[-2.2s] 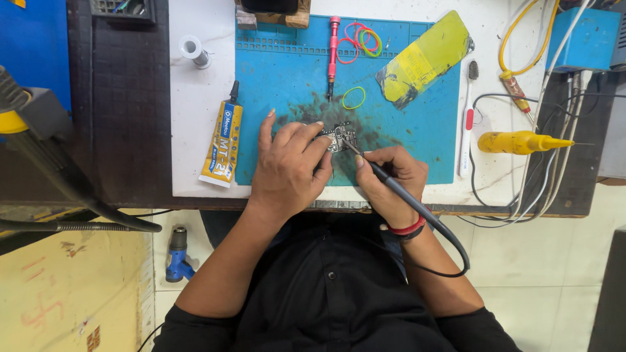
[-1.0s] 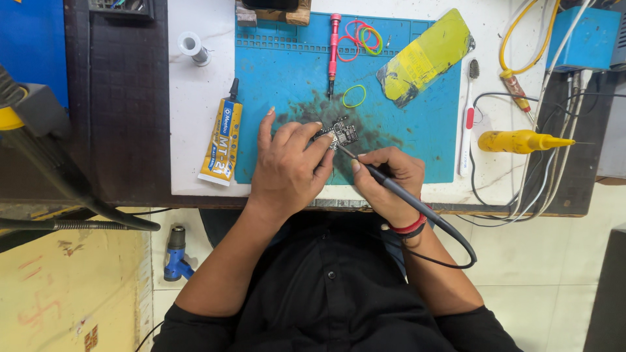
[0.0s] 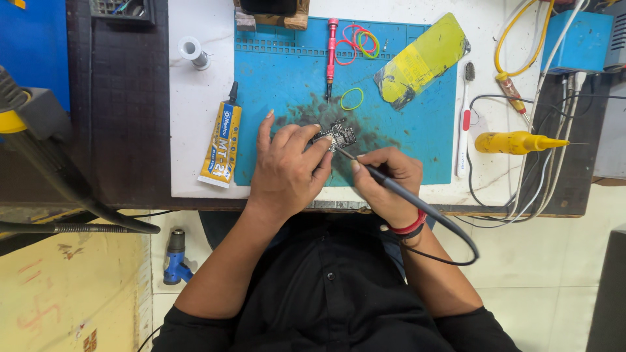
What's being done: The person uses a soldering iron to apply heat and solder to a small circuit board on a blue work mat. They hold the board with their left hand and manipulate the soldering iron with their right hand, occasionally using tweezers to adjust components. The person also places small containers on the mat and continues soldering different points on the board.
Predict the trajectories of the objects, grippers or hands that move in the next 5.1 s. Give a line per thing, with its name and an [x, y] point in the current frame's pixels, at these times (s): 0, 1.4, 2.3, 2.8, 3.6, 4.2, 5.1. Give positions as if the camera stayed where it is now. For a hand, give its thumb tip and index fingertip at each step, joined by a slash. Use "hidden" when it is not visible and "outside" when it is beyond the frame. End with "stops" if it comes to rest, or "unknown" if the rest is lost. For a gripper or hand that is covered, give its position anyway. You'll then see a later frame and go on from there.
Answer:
left hand: [329, 156]/[328, 141] [332, 162]/[330, 121] [331, 163]/[327, 129] [330, 164]/[322, 139] stops

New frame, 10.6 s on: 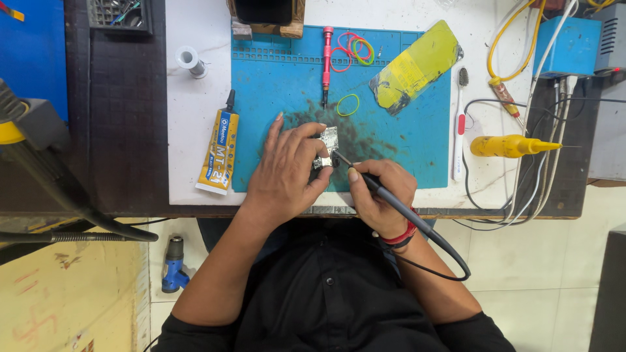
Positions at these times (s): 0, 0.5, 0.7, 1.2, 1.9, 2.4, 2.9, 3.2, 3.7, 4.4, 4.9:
dark grey soldering iron: [390, 198] [390, 198] [391, 198] [389, 198] [403, 195] [400, 192] [399, 192] [398, 192] [398, 192] [400, 191] [404, 190]
left hand: [329, 169]/[320, 152] [329, 168]/[321, 152] [329, 168]/[321, 152] [329, 169]/[320, 153] [337, 173]/[318, 135] [333, 173]/[324, 137] stops
right hand: [352, 169]/[357, 166] [352, 169]/[358, 166] [352, 169]/[358, 166] [353, 169]/[358, 165] [363, 162]/[367, 160] [354, 162]/[359, 161] [355, 160]/[359, 161] [353, 160]/[358, 162] [354, 160]/[358, 160] [355, 161]/[360, 160] [362, 159]/[365, 160]

